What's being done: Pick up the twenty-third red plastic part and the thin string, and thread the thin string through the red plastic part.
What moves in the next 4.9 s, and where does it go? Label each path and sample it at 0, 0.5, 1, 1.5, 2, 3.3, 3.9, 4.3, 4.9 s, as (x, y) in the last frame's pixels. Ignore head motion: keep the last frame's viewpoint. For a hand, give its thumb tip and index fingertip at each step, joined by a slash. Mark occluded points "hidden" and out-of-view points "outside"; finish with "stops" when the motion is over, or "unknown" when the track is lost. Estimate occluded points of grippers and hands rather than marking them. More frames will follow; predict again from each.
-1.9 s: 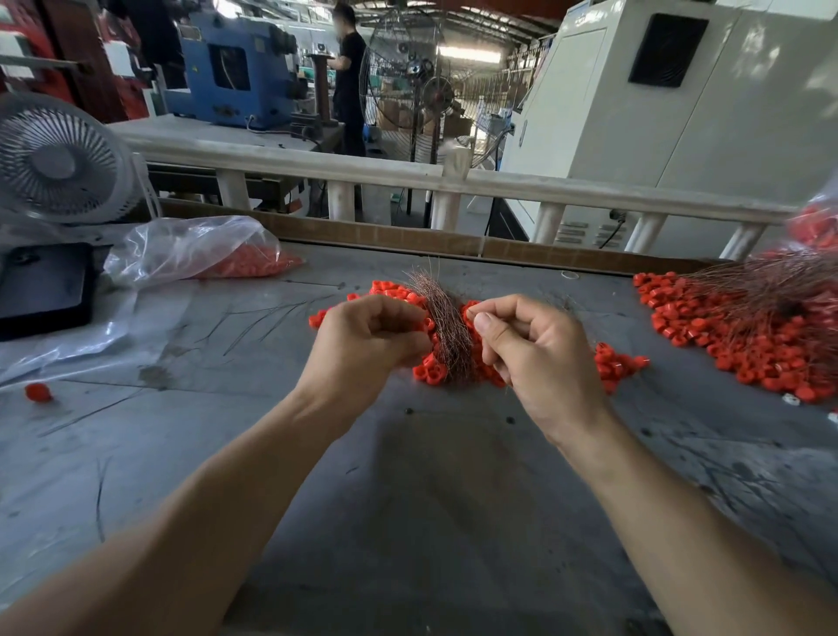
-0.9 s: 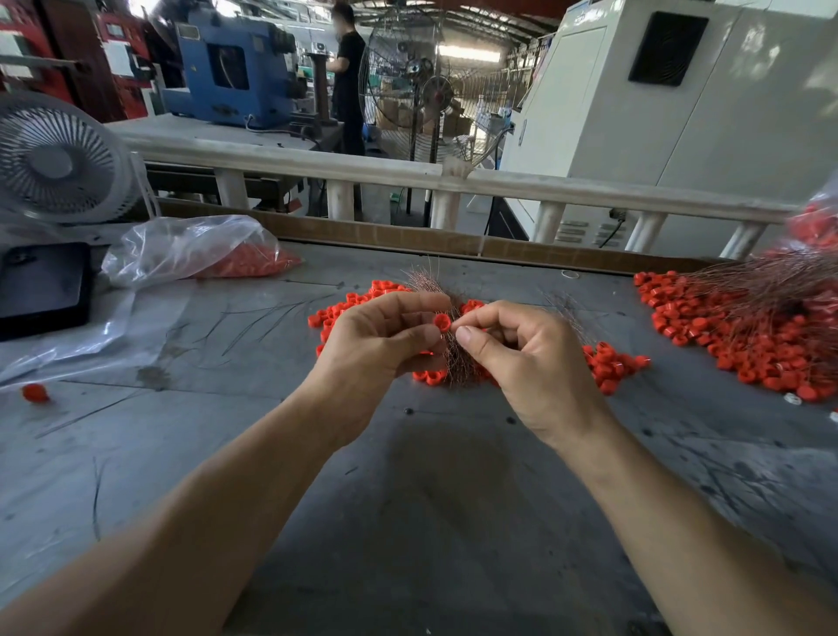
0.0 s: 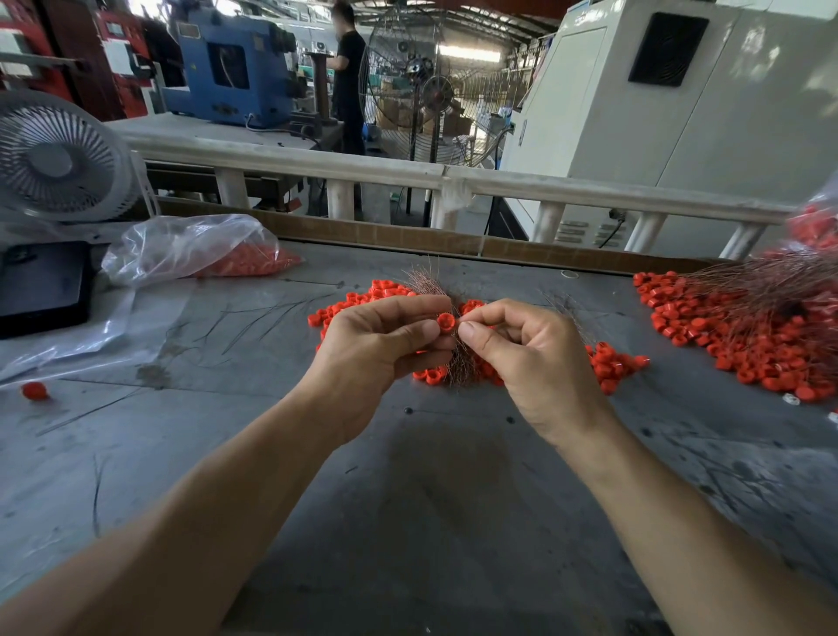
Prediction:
left hand: (433, 331)/(446, 308) (430, 325)/(443, 311) (428, 317)/(438, 309) (429, 322)/(439, 316) (434, 326)/(443, 320) (434, 328)/(443, 321) (446, 333)/(450, 325) (447, 332)/(452, 327) (443, 323)/(457, 328)
right hand: (461, 326)/(457, 331) (477, 327)/(455, 325) (507, 316)/(501, 321) (480, 368)/(501, 368) (490, 351)/(494, 358) (467, 333)/(464, 328) (459, 334)/(456, 325) (457, 332)/(454, 322) (457, 327)/(456, 320)

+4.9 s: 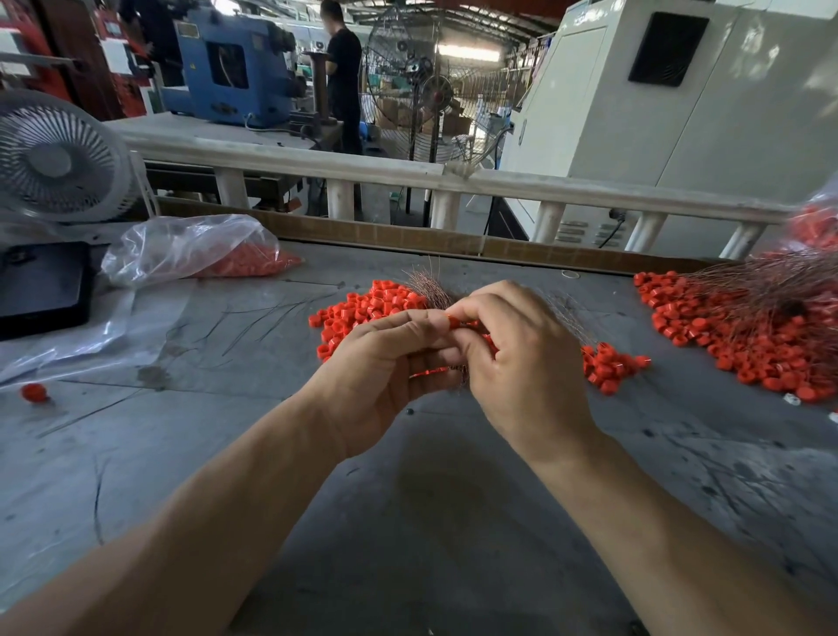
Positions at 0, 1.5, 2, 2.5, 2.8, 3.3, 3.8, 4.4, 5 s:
small red plastic part: (453, 321) (450, 321) (454, 326) (458, 326) (457, 333) (456, 344) hidden hidden hidden
thin copper-colored string: hidden (440, 325) (443, 325) (447, 324) (439, 320) (437, 321) (418, 318) (424, 318) (588, 324)
left hand: (443, 324)/(457, 330) (433, 312)/(449, 329) (439, 324)/(439, 330) (444, 326)/(443, 333) (431, 317)/(429, 312) (417, 305)/(412, 304) (376, 288)/(373, 295) (364, 290)/(373, 308) (407, 321)/(405, 340)
right hand: (457, 328)/(456, 321) (448, 332)/(441, 309) (442, 333)/(448, 318) (450, 329)/(451, 324) (448, 332)/(443, 322) (457, 338)/(442, 337) (456, 345)/(451, 341) (470, 346)/(464, 341) (614, 336)/(602, 350)

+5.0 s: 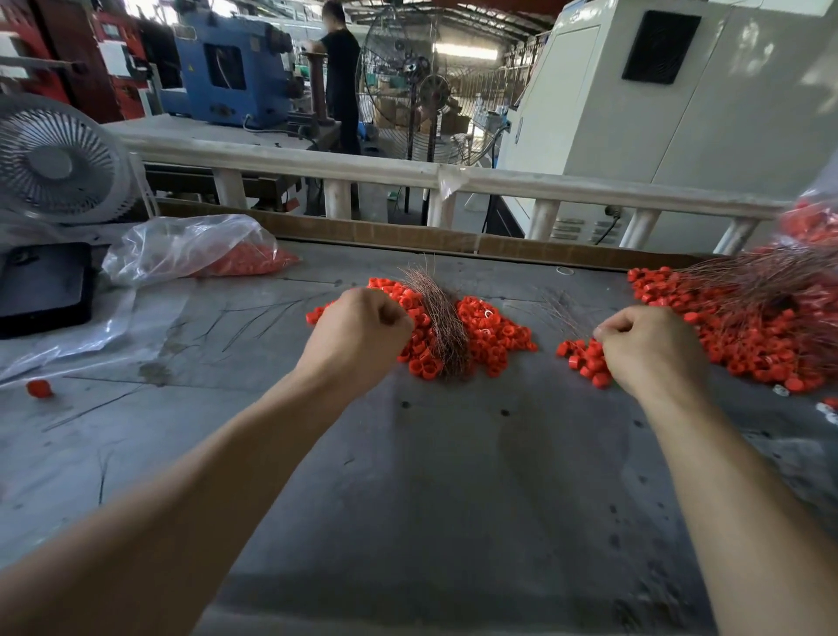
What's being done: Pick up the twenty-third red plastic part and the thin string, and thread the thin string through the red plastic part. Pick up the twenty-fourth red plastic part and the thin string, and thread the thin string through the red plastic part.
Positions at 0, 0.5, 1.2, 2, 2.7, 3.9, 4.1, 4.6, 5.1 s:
thin copper-colored string: hidden hidden hidden hidden (440, 320) (496, 377) (498, 387) (448, 314) (444, 319)
left hand: (403, 317)/(401, 335) (388, 338)/(395, 342) (416, 367)/(415, 353) (416, 368)/(415, 351) (436, 330)/(437, 326) (417, 358)/(406, 354) (423, 369)/(408, 357) (429, 336)/(430, 314) (429, 333)/(435, 306)
right hand: (606, 330)/(594, 344) (582, 311)/(570, 321) (454, 357)/(454, 338) (443, 353)/(438, 352) (442, 331)/(431, 306) (498, 287)/(501, 294) (489, 303)/(489, 310) (459, 318)/(451, 321) (453, 323)/(444, 326)

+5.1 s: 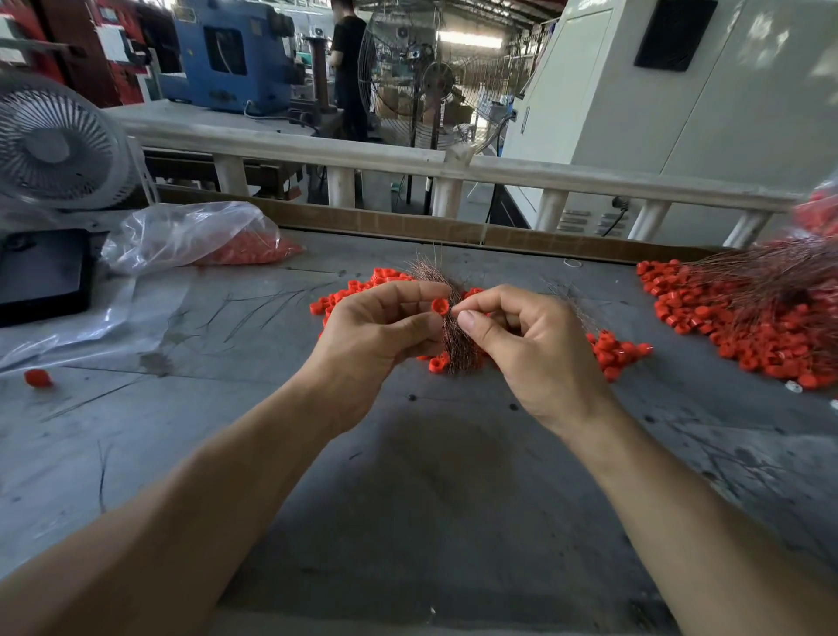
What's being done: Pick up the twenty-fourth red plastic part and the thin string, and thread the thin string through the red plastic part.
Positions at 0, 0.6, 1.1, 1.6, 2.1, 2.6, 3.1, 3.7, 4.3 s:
small red plastic part: (440, 306) (443, 311) (448, 308) (448, 310) (440, 299) (436, 302) (441, 310) (450, 315) (455, 322)
thin copper-colored string: (453, 311) (455, 314) (460, 311) (460, 311) (457, 304) (484, 309) (463, 313) (468, 316) hidden
left hand: (438, 325)/(444, 297) (435, 324)/(454, 301) (433, 316)/(450, 300) (434, 316)/(448, 300) (427, 304)/(437, 294) (431, 305)/(436, 300) (437, 314)/(440, 306) (444, 320)/(447, 310) (448, 331)/(454, 323)
right hand: (462, 314)/(453, 318) (460, 320)/(453, 328) (464, 317)/(458, 325) (462, 317)/(456, 325) (467, 323)/(450, 317) (541, 320)/(536, 326) (490, 361)/(507, 365) (483, 313)/(487, 302) (460, 329)/(462, 318)

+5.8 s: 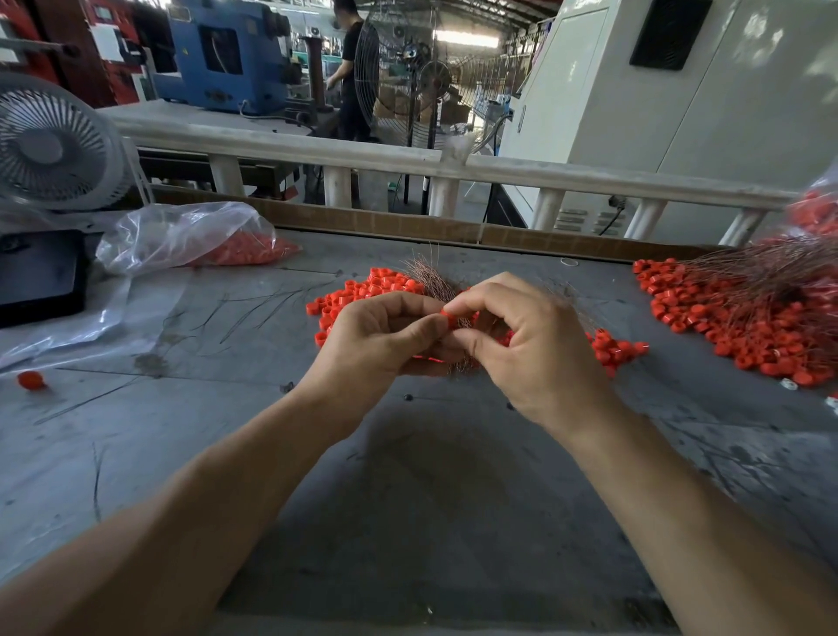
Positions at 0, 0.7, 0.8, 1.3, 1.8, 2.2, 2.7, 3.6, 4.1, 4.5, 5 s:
thin copper-colored string: hidden hidden hidden hidden (439, 298) (433, 297) (417, 318) (582, 310) hidden hidden hidden
left hand: (441, 322)/(448, 322) (441, 320)/(455, 323) (441, 316)/(457, 323) (436, 304)/(447, 316) (425, 289)/(440, 305) (421, 286)/(426, 294) (371, 303)/(387, 311) (369, 299)/(377, 319) (361, 316)/(370, 318) (363, 320)/(372, 319) (395, 336)/(399, 338)
right hand: (448, 334)/(446, 314) (454, 317)/(460, 316) (457, 314)/(463, 315) (442, 307)/(448, 299) (449, 309)/(453, 294) (446, 314)/(444, 300) (452, 344)/(440, 331) (608, 323)/(599, 332) (558, 311)/(548, 309) (465, 343)/(468, 336) (429, 349)/(430, 343)

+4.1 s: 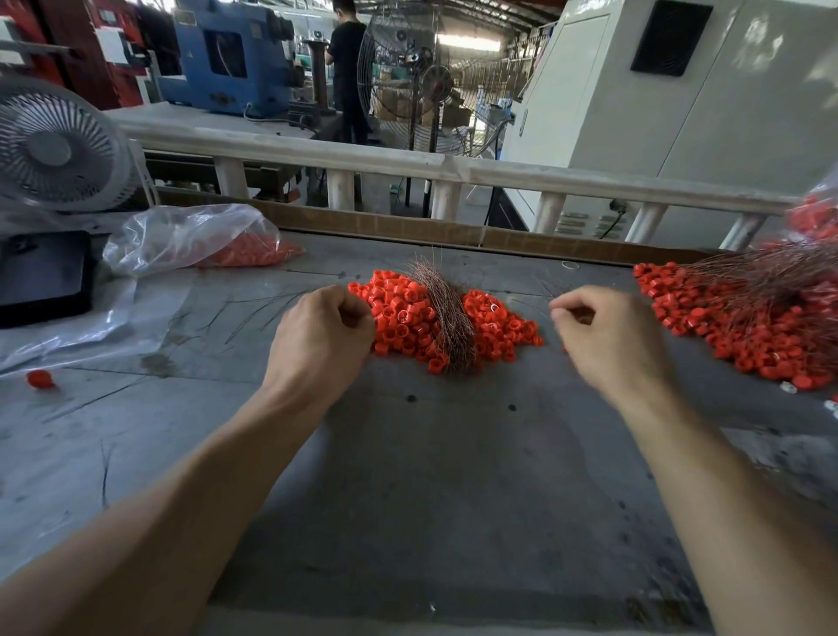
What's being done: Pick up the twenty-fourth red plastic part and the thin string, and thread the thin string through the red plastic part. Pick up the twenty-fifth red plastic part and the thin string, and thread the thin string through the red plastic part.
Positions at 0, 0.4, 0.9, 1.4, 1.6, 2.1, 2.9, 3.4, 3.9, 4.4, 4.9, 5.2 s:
thin copper-colored string: hidden hidden hidden (428, 285) (433, 303) (431, 299) (494, 275) (457, 313) (446, 320) (441, 324) (456, 331) (451, 335)
left hand: (364, 318)/(373, 320) (366, 321)/(375, 321) (398, 337)/(402, 340) (433, 332)/(436, 330) (430, 323)/(435, 317) (404, 287)/(408, 291) (462, 368)/(469, 321) (435, 321)/(448, 315) (434, 316)/(434, 316) (384, 296)/(388, 300) (366, 354)/(335, 356) (368, 346)/(362, 343)
right hand: (559, 314)/(549, 312) (467, 345)/(469, 338) (432, 350)/(432, 345) (447, 311)/(432, 282) (439, 333)/(425, 305) (456, 317)/(442, 314) (510, 274)/(495, 272) (466, 318)/(460, 319) (447, 330)/(445, 339) (460, 330)/(458, 343) (464, 329)/(463, 339) (456, 334)/(456, 343)

